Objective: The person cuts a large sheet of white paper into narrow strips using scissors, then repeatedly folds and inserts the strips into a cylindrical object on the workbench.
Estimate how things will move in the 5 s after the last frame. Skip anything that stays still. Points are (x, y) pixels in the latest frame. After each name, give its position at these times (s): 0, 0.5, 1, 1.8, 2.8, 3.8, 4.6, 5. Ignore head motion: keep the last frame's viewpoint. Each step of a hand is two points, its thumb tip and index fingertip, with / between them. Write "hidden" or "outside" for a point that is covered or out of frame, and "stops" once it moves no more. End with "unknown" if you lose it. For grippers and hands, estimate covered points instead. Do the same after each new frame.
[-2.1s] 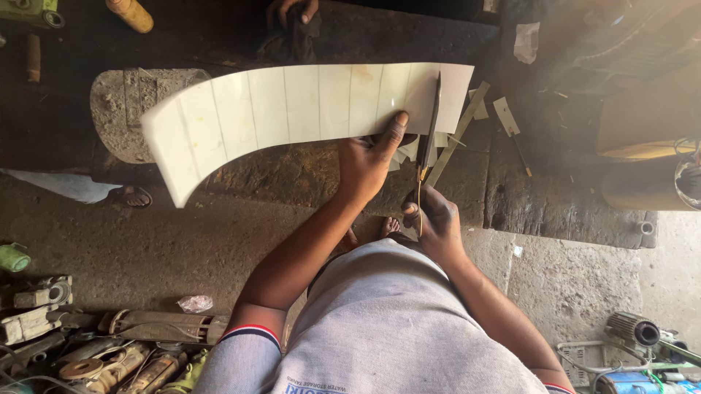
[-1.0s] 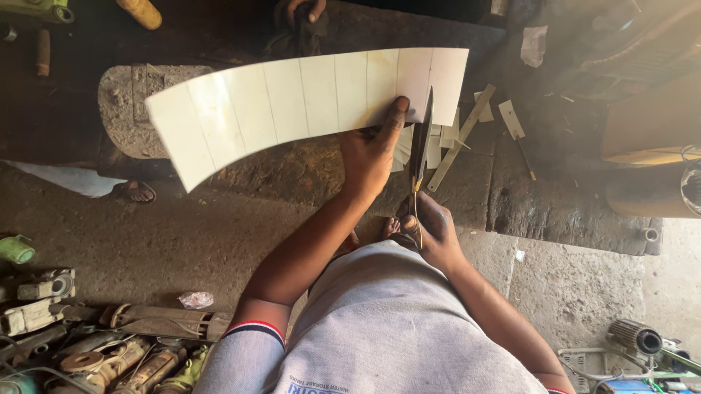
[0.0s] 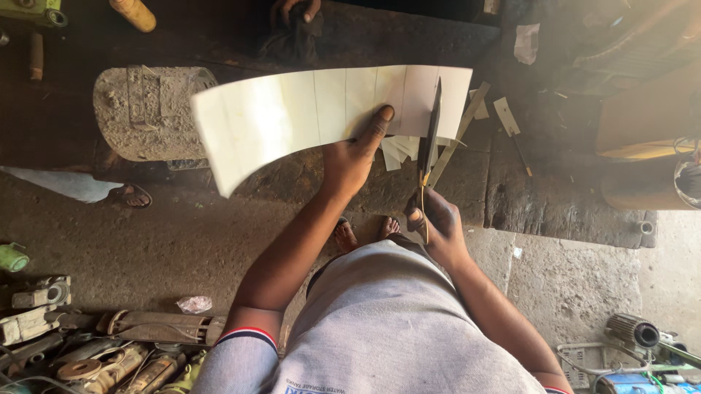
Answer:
white lined paper sheet: (326, 109) (317, 108) (335, 108) (311, 105) (339, 107) (342, 117) (361, 111) (363, 125)
brass-handled scissors: (425, 173) (424, 175) (432, 160) (406, 185) (426, 173) (426, 191) (435, 181) (439, 173)
left hand: (387, 118)/(385, 111) (388, 120)/(386, 116) (395, 121)/(392, 118) (392, 107)/(392, 106) (394, 116)/(389, 112) (406, 116)/(396, 110) (401, 116)/(398, 106) (403, 134)/(392, 120)
right hand: (410, 215)/(409, 212) (405, 211)/(406, 210) (411, 196)/(408, 190) (396, 223)/(395, 217) (410, 208)/(411, 207) (425, 230)/(418, 220) (424, 221)/(425, 216) (428, 214)/(429, 209)

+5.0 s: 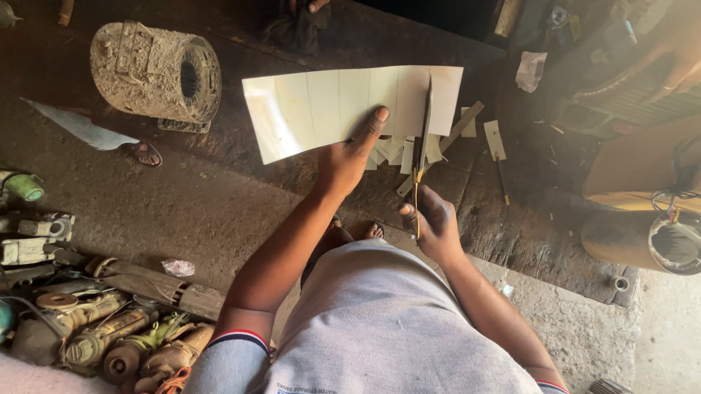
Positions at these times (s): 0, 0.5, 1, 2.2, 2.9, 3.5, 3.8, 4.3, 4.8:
white lined paper sheet: (348, 106) (363, 108) (340, 93) (376, 94) (381, 102) (366, 89) (374, 85) (371, 86) (385, 102)
brass-handled scissors: (418, 171) (428, 159) (410, 182) (421, 168) (428, 156) (411, 183) (405, 178) (408, 177) (415, 167)
left hand: (383, 118)/(379, 108) (390, 130)/(384, 122) (384, 110)/(378, 105) (378, 117)/(377, 110) (386, 127)/(383, 123) (384, 115)/(377, 114) (392, 112)/(391, 113) (390, 111)/(389, 103) (401, 128)/(395, 127)
right hand: (401, 207)/(405, 205) (411, 197)/(409, 192) (410, 222)/(393, 205) (405, 206)/(404, 200) (412, 193)/(410, 189) (409, 221)/(396, 211) (395, 217)/(391, 208) (391, 215)/(395, 214) (396, 203)/(401, 205)

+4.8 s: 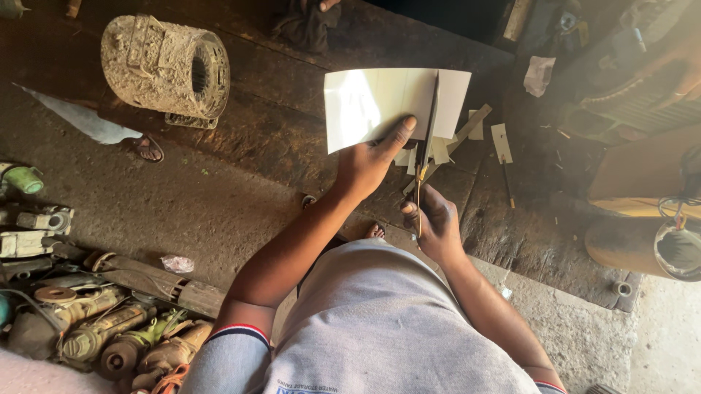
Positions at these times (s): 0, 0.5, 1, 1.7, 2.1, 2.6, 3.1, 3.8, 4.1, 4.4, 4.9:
white lined paper sheet: (394, 104) (405, 107) (390, 84) (390, 83) (404, 96) (411, 99) (397, 100) (398, 84) (400, 86) (399, 86) (411, 102)
brass-handled scissors: (422, 170) (432, 160) (410, 189) (408, 182) (419, 175) (424, 173) (427, 165) (402, 184) (403, 186) (405, 184) (414, 173)
left hand: (410, 130)/(403, 129) (392, 123)/(391, 114) (389, 109)/(385, 103) (391, 107)/(387, 96) (405, 120)/(400, 110) (396, 113)/(394, 108) (390, 111)/(389, 105) (386, 97)/(385, 89) (387, 98)/(389, 95) (388, 98)/(389, 92) (401, 114)/(399, 109)
right hand: (402, 205)/(407, 207) (416, 197)/(412, 198) (408, 229)/(395, 214) (393, 219)/(394, 214) (406, 213)/(401, 205) (405, 210)/(405, 207) (411, 202)/(407, 197) (391, 222)/(386, 214) (392, 224)/(387, 217) (390, 224)/(391, 219) (397, 211)/(398, 207)

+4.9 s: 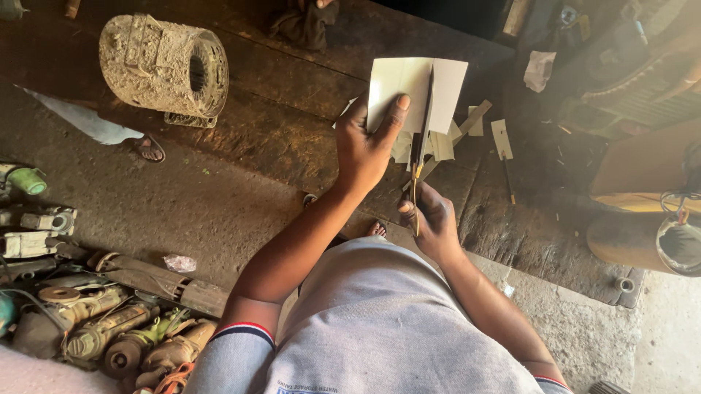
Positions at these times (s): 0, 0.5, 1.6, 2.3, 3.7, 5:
white lined paper sheet: (415, 94) (434, 101) (422, 77) (438, 96) hidden hidden
brass-handled scissors: (417, 166) (433, 158) (409, 178) (424, 165) (500, 185) (490, 174)
cylindrical motor stator housing: (163, 68) (163, 68) (163, 68) (163, 68) (163, 68) (161, 44)
pile of cut paper strips: (414, 142) (414, 142) (414, 142) (414, 142) (406, 123) (419, 107)
left hand: (404, 106)/(403, 101) (400, 110)/(396, 81) (404, 94)/(383, 49) (418, 111)/(404, 70) (367, 140)/(360, 130) (207, 85)/(151, 33)
right hand: (400, 205)/(401, 201) (418, 196)/(414, 198) (396, 219)/(393, 210) (408, 205)/(403, 198) (486, 204)/(500, 207) (389, 149)/(388, 134)

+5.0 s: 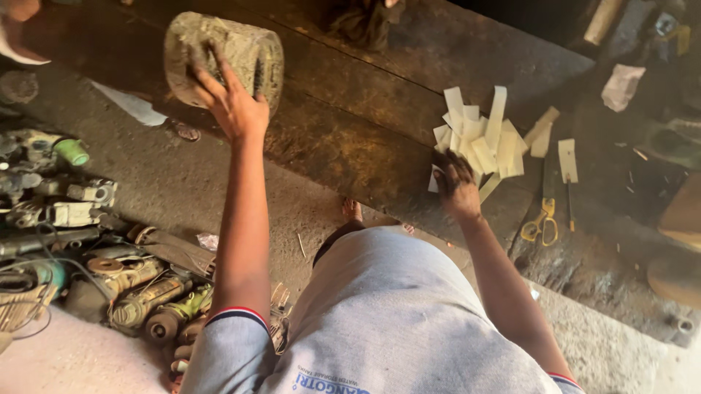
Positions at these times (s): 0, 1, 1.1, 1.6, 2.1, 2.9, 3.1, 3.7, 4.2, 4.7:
brass-handled scissors: (548, 205) (548, 205) (548, 205) (548, 205) (548, 205) (548, 205) (548, 205) (547, 220) (470, 211) (476, 201)
cylindrical motor stator housing: (223, 63) (327, 110) (338, 119) stops
small white paper strip: (436, 178) (455, 191) (445, 203) (442, 223) (435, 233) (439, 236) (450, 230) (427, 180) (429, 180) (431, 176)
pile of cut paper strips: (480, 136) (520, 142) stops
left hand: (259, 96)/(211, 46) (381, 151)/(367, 113) (424, 179)/(427, 152) (445, 216)/(445, 207) (439, 220)/(440, 213) (446, 221)/(447, 215) (449, 221)/(455, 217) (429, 212)/(436, 194) stops
right hand: (438, 172)/(438, 156) (467, 177)/(472, 169) (460, 188)/(463, 181) (456, 227)/(457, 216) (451, 224)/(457, 221) (451, 230)/(456, 224) (460, 234)/(464, 224) (533, 228)/(535, 214) (445, 199)/(453, 190) (448, 191)/(459, 191)

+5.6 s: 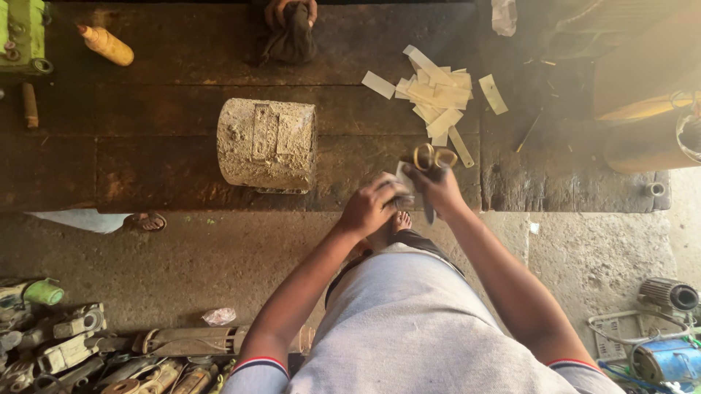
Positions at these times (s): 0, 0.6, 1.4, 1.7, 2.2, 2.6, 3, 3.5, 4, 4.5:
brass-handled scissors: (432, 177) (433, 200) (438, 191) (447, 193) (447, 190) (446, 163) (436, 179) (441, 169) (440, 158) (438, 144)
small white paper strip: (404, 178) (408, 198) (403, 194) (404, 193) (409, 188) (400, 176) (393, 167) (394, 160) (382, 163) (374, 159)
left hand: (399, 196)/(401, 188) (398, 184)/(401, 181) (402, 177)/(402, 173) (404, 184)/(403, 177) (408, 183)/(409, 177) (405, 156)/(406, 151) (401, 192)/(401, 183) (399, 194)/(406, 171) (398, 181)/(406, 172) (359, 158)/(353, 149)
right hand: (409, 172)/(408, 168) (412, 190)/(412, 184) (411, 182)/(412, 182) (414, 187)/(414, 183) (417, 186)/(420, 178) (427, 158)/(439, 154) (423, 173)/(422, 159) (418, 167)/(415, 155) (416, 155)/(424, 137) (373, 171)/(368, 146)

